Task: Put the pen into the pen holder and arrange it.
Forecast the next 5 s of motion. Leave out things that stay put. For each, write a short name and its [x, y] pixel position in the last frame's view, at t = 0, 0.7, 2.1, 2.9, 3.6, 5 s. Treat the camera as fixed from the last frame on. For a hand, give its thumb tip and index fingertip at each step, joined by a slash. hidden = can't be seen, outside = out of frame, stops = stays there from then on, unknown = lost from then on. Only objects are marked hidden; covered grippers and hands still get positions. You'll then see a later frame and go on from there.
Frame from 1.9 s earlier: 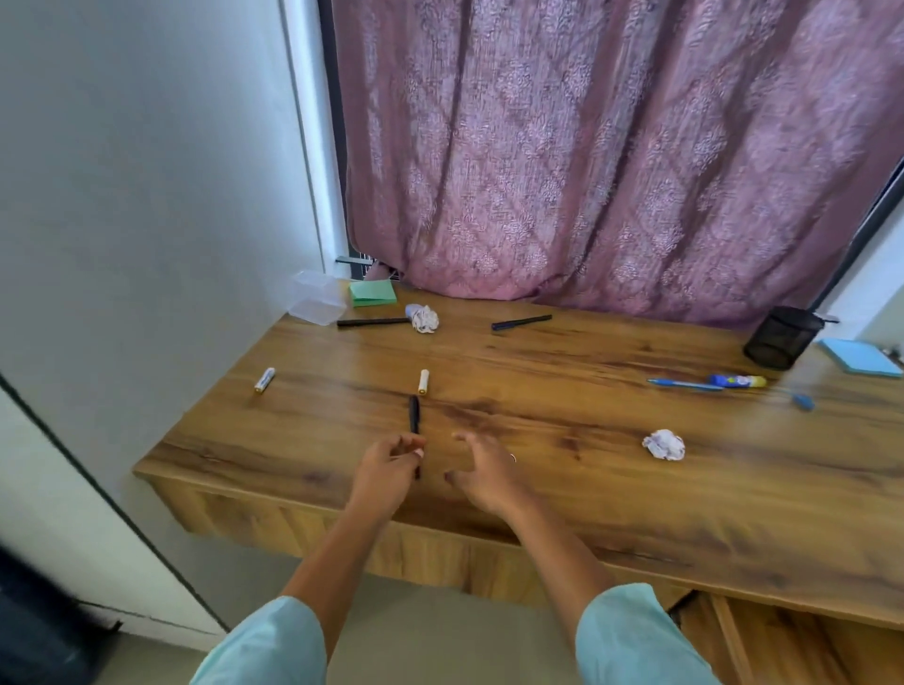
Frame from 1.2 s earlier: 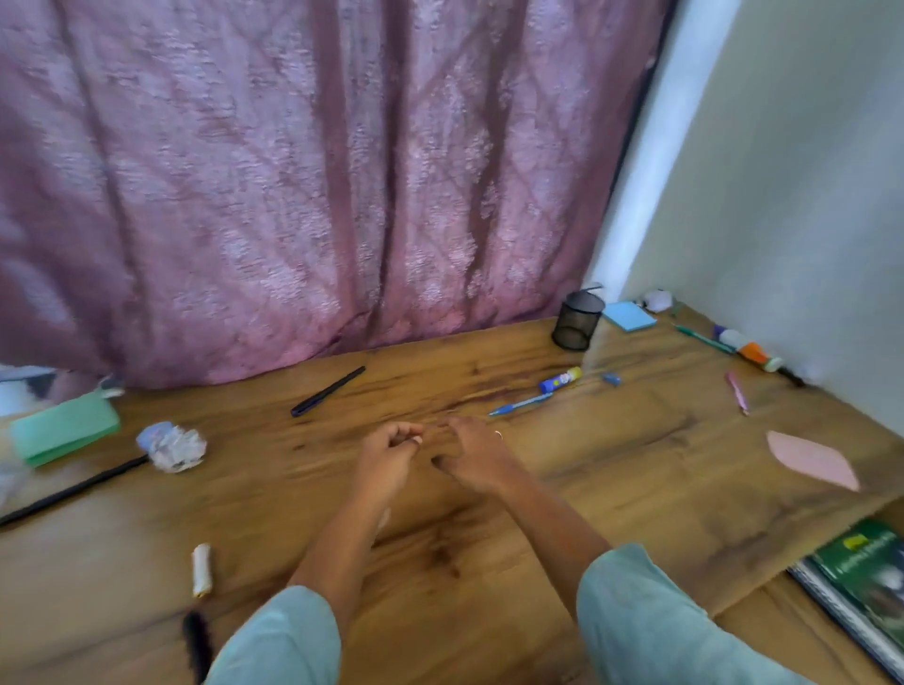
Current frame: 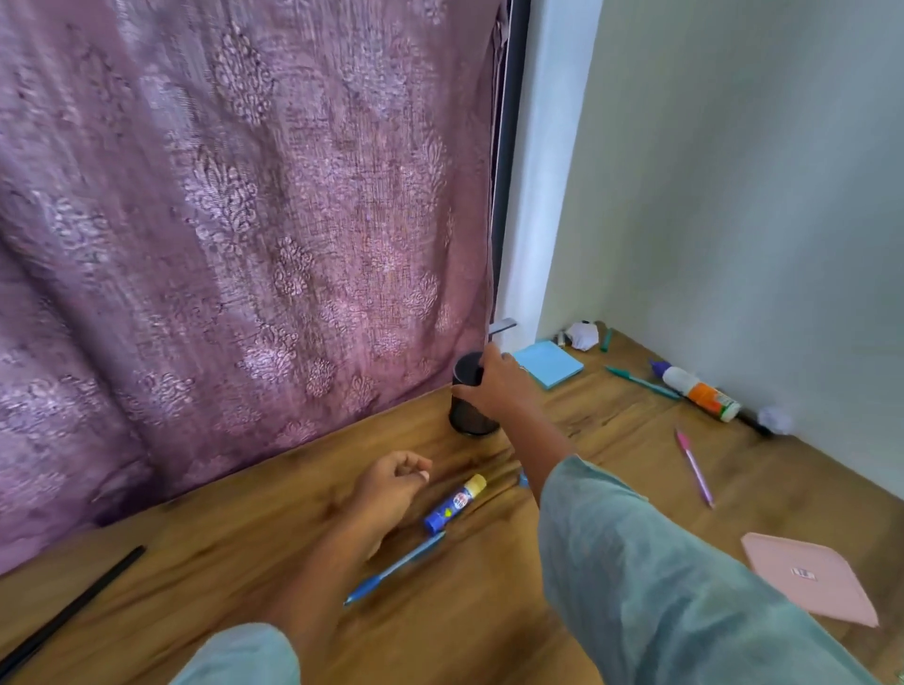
black mesh pen holder: [473, 395] [519, 402] [546, 379] [544, 388] [550, 390] [587, 545]
teal pen: [644, 383] [644, 383] [600, 343] [587, 350] [719, 392] [607, 572]
teal pen cap: [607, 339] [607, 339] [598, 340] [584, 333] [714, 384] [653, 523]
black pen: [753, 422] [753, 422] [753, 422] [753, 422] [729, 440] [644, 528]
left hand: [426, 473]/[433, 468] [569, 431]/[509, 385] [581, 401]/[544, 360] [580, 411]/[539, 367] [584, 417]/[550, 370] [644, 625]/[590, 518]
right hand: [451, 386]/[483, 353] [549, 411]/[537, 422] [605, 346]/[608, 339] [572, 353]/[580, 354] [728, 409]/[731, 399] [622, 537]/[622, 521]

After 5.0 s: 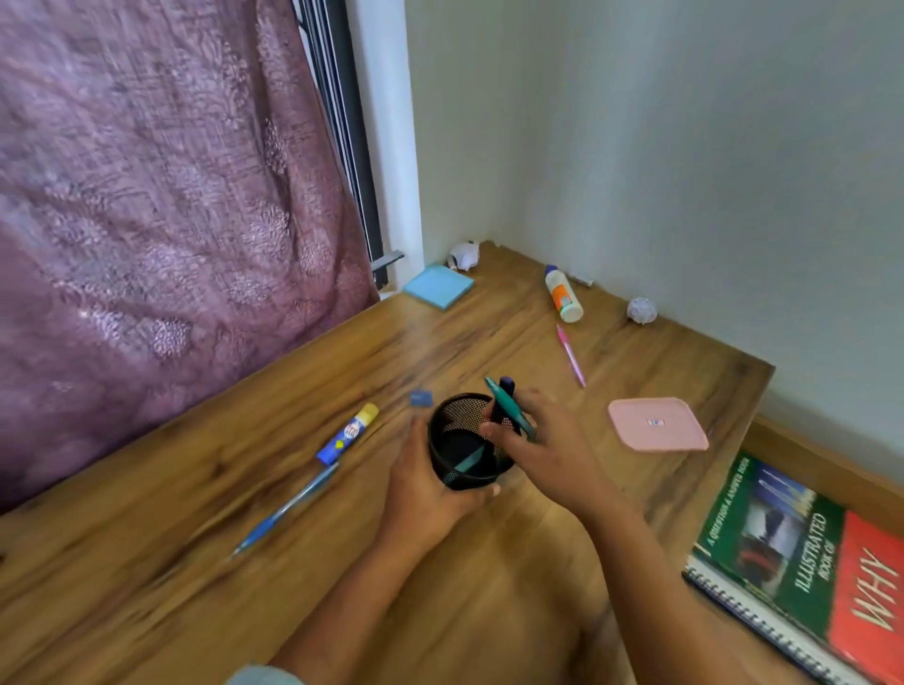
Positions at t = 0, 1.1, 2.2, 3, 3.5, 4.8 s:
black mesh pen holder: [468, 441] [464, 463] [468, 462] [470, 461] [462, 463] [265, 500]
teal pen: [476, 456] [490, 448] [482, 465] [486, 454] [474, 482] [292, 476]
teal pen cap: [507, 404] [505, 377] hidden hidden hidden hidden
black pen: [500, 410] [461, 448] [464, 436] [467, 431] [462, 435] [260, 467]
pink pen: [571, 354] [571, 354] [571, 354] [539, 375] [492, 425] [292, 475]
small blue sharpener: [421, 398] [421, 398] [421, 398] [421, 398] [421, 398] [380, 400]
left hand: [509, 492]/[457, 414] [507, 506]/[447, 432] [505, 505]/[446, 433] [505, 505]/[452, 438] [504, 505]/[447, 438] [314, 544]/[239, 471]
right hand: [483, 423]/[482, 409] [480, 386]/[457, 400] [498, 402]/[487, 411] [553, 384]/[559, 372] [470, 425]/[471, 446] [346, 394]/[345, 390]

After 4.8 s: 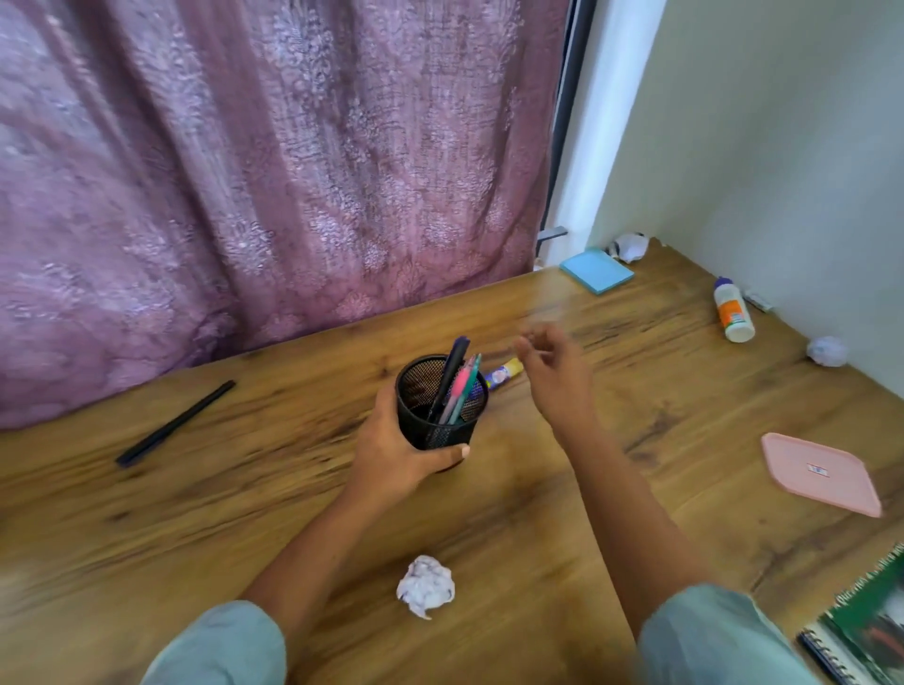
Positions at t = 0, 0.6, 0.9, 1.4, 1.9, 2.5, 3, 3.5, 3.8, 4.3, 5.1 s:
black mesh pen holder: [439, 404] [321, 447] [287, 460] [302, 458] [304, 460] [304, 458] [307, 459] [308, 459] [307, 458] [309, 458] [304, 465]
teal pen: [465, 393] [348, 426] [309, 436] [323, 436] [323, 437] [323, 437] [321, 443] [324, 437] [323, 438] [320, 441] [311, 457]
black pen: [448, 376] [325, 416] [288, 428] [303, 427] [303, 426] [297, 424] [295, 425] [299, 423] [298, 422] [298, 423] [293, 429]
pink pen: [455, 394] [311, 439] [269, 454] [280, 449] [279, 452] [279, 451] [278, 451] [279, 448] [279, 446] [277, 450] [270, 457]
blue pen: [433, 421] [433, 421] [433, 421] [413, 381] [335, 414] [329, 446] [338, 441] [340, 429] [340, 429] [332, 435] [323, 437]
blue and yellow glue stick: [500, 374] [500, 374] [500, 374] [500, 374] [500, 374] [500, 374] [500, 374] [492, 378] [439, 396] [350, 378] [403, 448]
left hand: [473, 453]/[421, 375] [356, 495]/[301, 423] [326, 496]/[267, 434] [335, 498]/[282, 438] [336, 500]/[281, 440] [339, 501]/[283, 440] [339, 502]/[282, 436] [338, 500]/[283, 434] [339, 501]/[284, 436] [340, 501]/[283, 436] [335, 505]/[279, 445]
right hand: [518, 340]/[516, 337] [354, 443]/[348, 452] [445, 455]/[433, 423] [411, 395]/[419, 389] [336, 390]/[341, 345] [327, 411]/[321, 410] [330, 393]/[321, 415] [453, 411]/[475, 382] [437, 409]/[457, 408] [328, 400]/[333, 353] [387, 457]/[409, 440]

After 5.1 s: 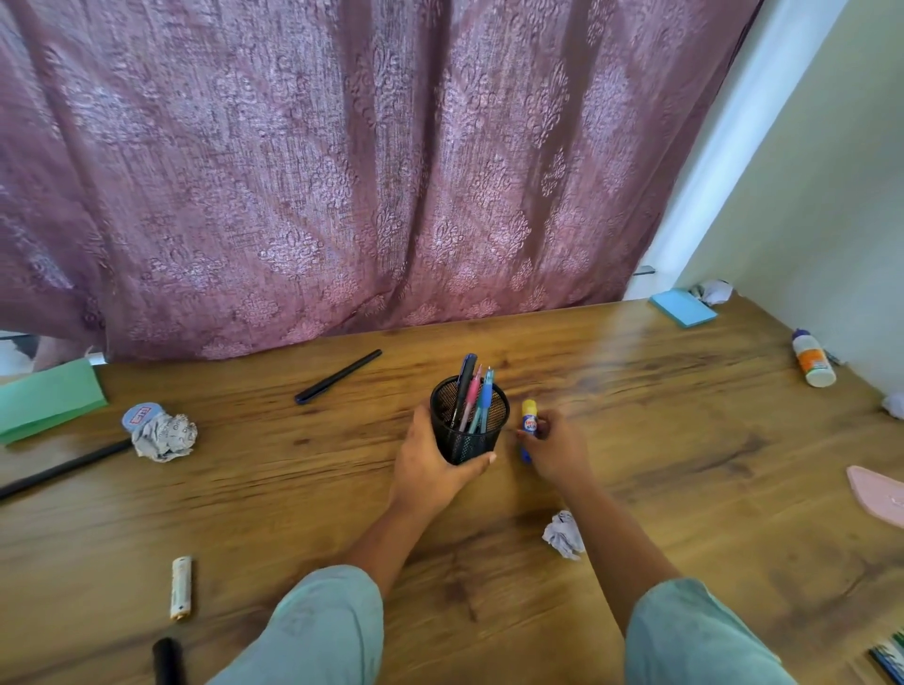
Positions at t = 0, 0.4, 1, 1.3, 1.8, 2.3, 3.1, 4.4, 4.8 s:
black mesh pen holder: [469, 419] [430, 444] [213, 486] [18, 582] outside outside [45, 580] [106, 510] [51, 554]
teal pen: [476, 414] [441, 435] [227, 472] [34, 566] [2, 612] outside [52, 573] [113, 480] [61, 521]
black pen: [463, 388] [423, 411] [189, 444] outside outside outside [25, 535] [82, 463] [24, 495]
pink pen: [470, 400] [434, 421] [210, 455] [13, 543] outside outside [41, 550] [99, 475] [41, 524]
blue pen: [484, 400] [448, 420] [232, 443] [44, 532] [16, 577] [12, 584] [68, 544] [147, 476] [98, 513]
black pen: [168, 661] [168, 661] [168, 661] outside [191, 512] [132, 511] [178, 493] [207, 449] [183, 468]
black pen: [338, 376] [338, 376] [338, 376] [338, 376] [338, 376] [338, 376] [338, 376] [213, 402] outside
left hand: [497, 455]/[445, 401] [464, 482]/[408, 427] [266, 513]/[178, 471] [86, 608]/outside [46, 661]/outside [38, 668]/outside [88, 627]/[11, 547] [146, 551]/[80, 485] [96, 594]/[21, 522]
right hand: [517, 431]/[532, 421] [514, 424]/[531, 423] [303, 538]/[302, 538] outside/[164, 682] [25, 547]/[36, 488] outside [55, 490]/[50, 479] [218, 414]/[194, 410] outside

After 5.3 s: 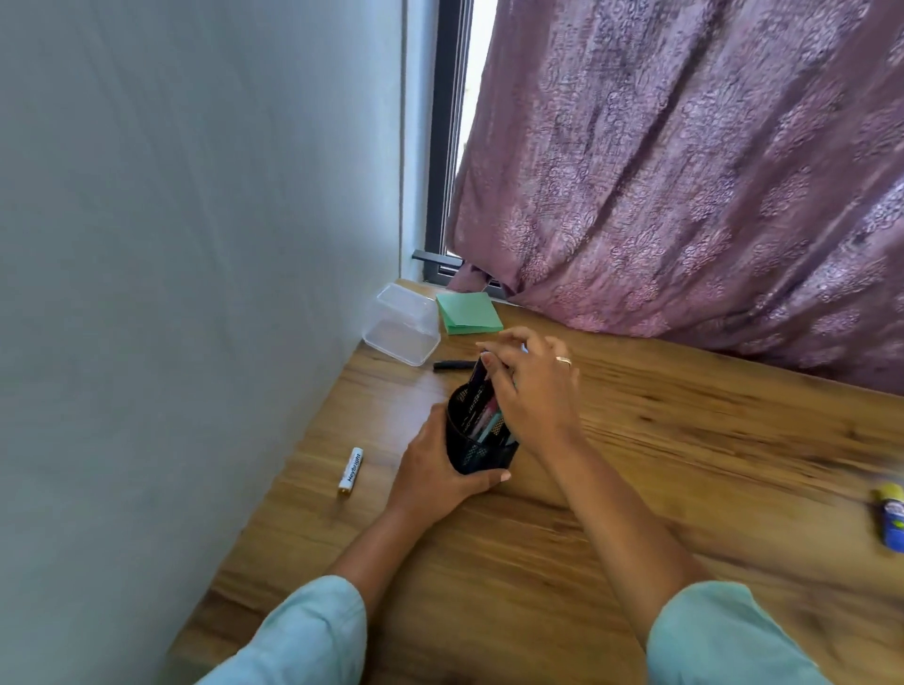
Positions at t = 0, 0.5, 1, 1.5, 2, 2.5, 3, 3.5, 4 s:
black mesh pen holder: [479, 431] [463, 415] [466, 413] [461, 418] [461, 424] [575, 482] [775, 625] hidden hidden
teal pen: [489, 429] [476, 393] [476, 392] [475, 398] [471, 398] [590, 443] [749, 587] hidden hidden
black pen: [488, 372] [452, 370] [452, 369] [452, 371] [448, 375] hidden hidden hidden hidden
pink pen: [487, 414] [467, 389] [467, 389] [468, 391] [462, 396] [595, 467] [813, 583] hidden hidden
blue pen: [529, 404] [497, 401] [497, 399] [527, 411] [561, 425] [599, 441] [756, 595] hidden hidden
black pen: [523, 394] [491, 389] [491, 389] hidden hidden hidden hidden hidden hidden
black pen: [455, 366] [443, 365] [533, 301] [514, 375] [493, 391] hidden hidden hidden hidden
left hand: [512, 471]/[468, 402] [492, 452]/[445, 389] [494, 451]/[445, 387] [494, 453]/[445, 389] [492, 462]/[446, 398] [582, 542]/[549, 437] outside/[727, 536] unknown
right hand: [488, 350]/[479, 341] [474, 378]/[468, 367] [528, 304]/[531, 297] [506, 379]/[534, 331] [480, 410]/[505, 361] [547, 500]/[599, 435] [715, 633]/[809, 578] unknown

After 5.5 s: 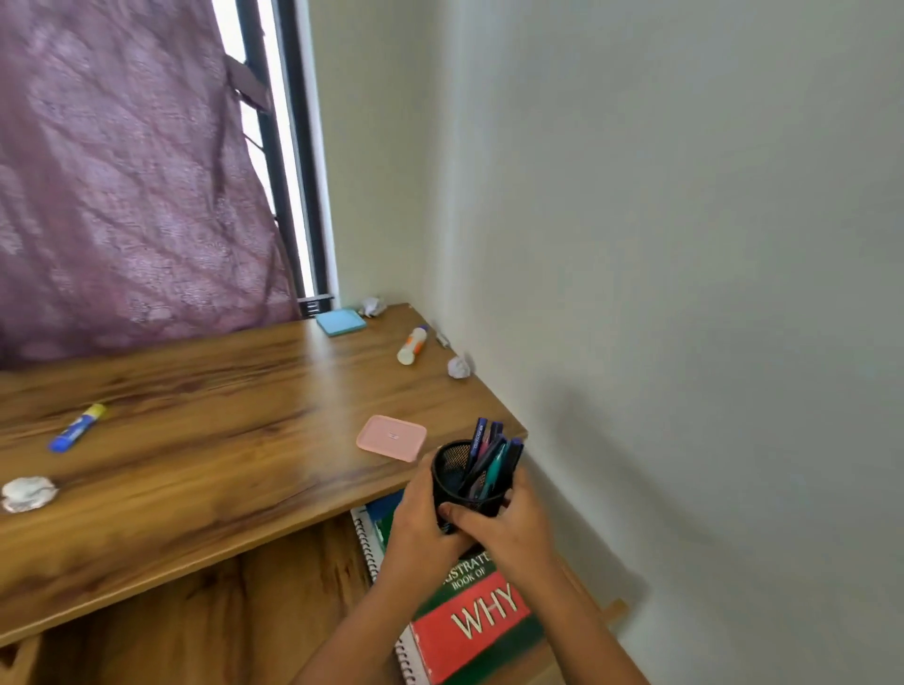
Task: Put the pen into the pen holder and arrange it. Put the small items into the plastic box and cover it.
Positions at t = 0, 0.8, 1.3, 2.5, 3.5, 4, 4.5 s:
black mesh pen holder: [470, 483] [483, 391] [484, 387] hidden hidden hidden hidden
teal pen: [494, 468] [500, 375] [498, 370] hidden hidden hidden hidden
left hand: [486, 521]/[471, 449] [446, 429]/[453, 398] [435, 444]/[434, 415] outside outside outside outside
right hand: [439, 515]/[474, 463] [466, 398]/[499, 377] [466, 424]/[501, 390] outside outside outside outside

